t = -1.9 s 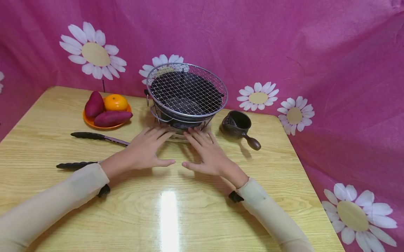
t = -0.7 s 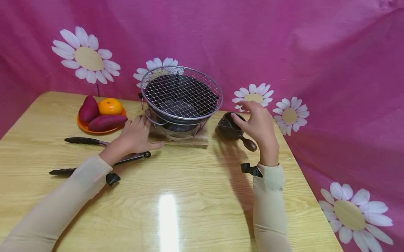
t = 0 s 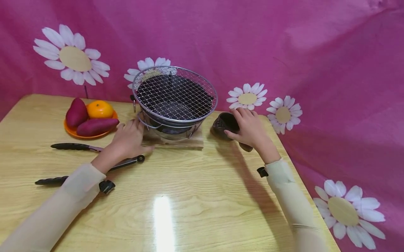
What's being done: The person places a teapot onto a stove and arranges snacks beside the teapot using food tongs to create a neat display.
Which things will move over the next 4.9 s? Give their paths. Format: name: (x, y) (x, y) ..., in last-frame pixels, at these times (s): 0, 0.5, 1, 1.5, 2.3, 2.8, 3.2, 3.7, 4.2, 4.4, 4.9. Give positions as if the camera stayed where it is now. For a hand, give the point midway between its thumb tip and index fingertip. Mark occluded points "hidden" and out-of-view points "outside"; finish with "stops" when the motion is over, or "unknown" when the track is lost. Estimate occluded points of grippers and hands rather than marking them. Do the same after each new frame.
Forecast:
right hand: (229, 121) (240, 127) (242, 140) (244, 141) (245, 140) stops

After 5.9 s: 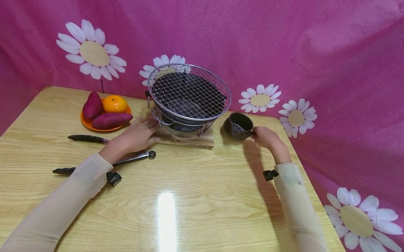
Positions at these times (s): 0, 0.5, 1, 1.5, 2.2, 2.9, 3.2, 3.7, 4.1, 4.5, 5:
dark brown clay teapot with side handle: (238, 127) (237, 125) (243, 113) (250, 100) (259, 81) (261, 79) (259, 79) (263, 74) (255, 70) (247, 59) (233, 60)

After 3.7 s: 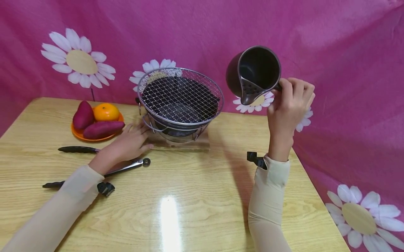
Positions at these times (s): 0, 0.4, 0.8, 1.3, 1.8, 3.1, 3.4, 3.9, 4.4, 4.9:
dark brown clay teapot with side handle: (254, 74) (245, 70) (237, 60) (223, 61) (214, 66) (209, 70) (209, 71) (210, 70) (207, 73) (205, 75)
right hand: (275, 84) (268, 81) (259, 73) (244, 71) (235, 74) (230, 75) (228, 77) (229, 77) (228, 79) (225, 80)

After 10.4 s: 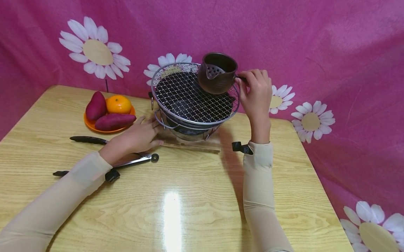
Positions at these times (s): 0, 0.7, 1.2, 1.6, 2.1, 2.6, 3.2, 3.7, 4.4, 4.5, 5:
right hand: (239, 77) (238, 77) (238, 77) (238, 77) (238, 74) (245, 69) (251, 76) (247, 93) (239, 123) (237, 126) (223, 139)

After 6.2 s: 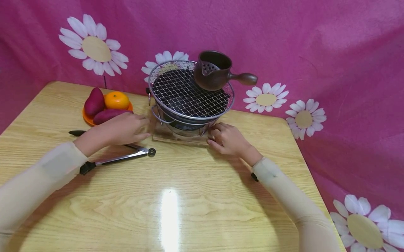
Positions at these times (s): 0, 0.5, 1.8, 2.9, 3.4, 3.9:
metal food tongs with black tips: (126, 157) (126, 157) (126, 157) (124, 156) (124, 155) (125, 146)
left hand: (154, 132) (153, 136) (150, 152) (141, 152) (143, 150) (143, 142)

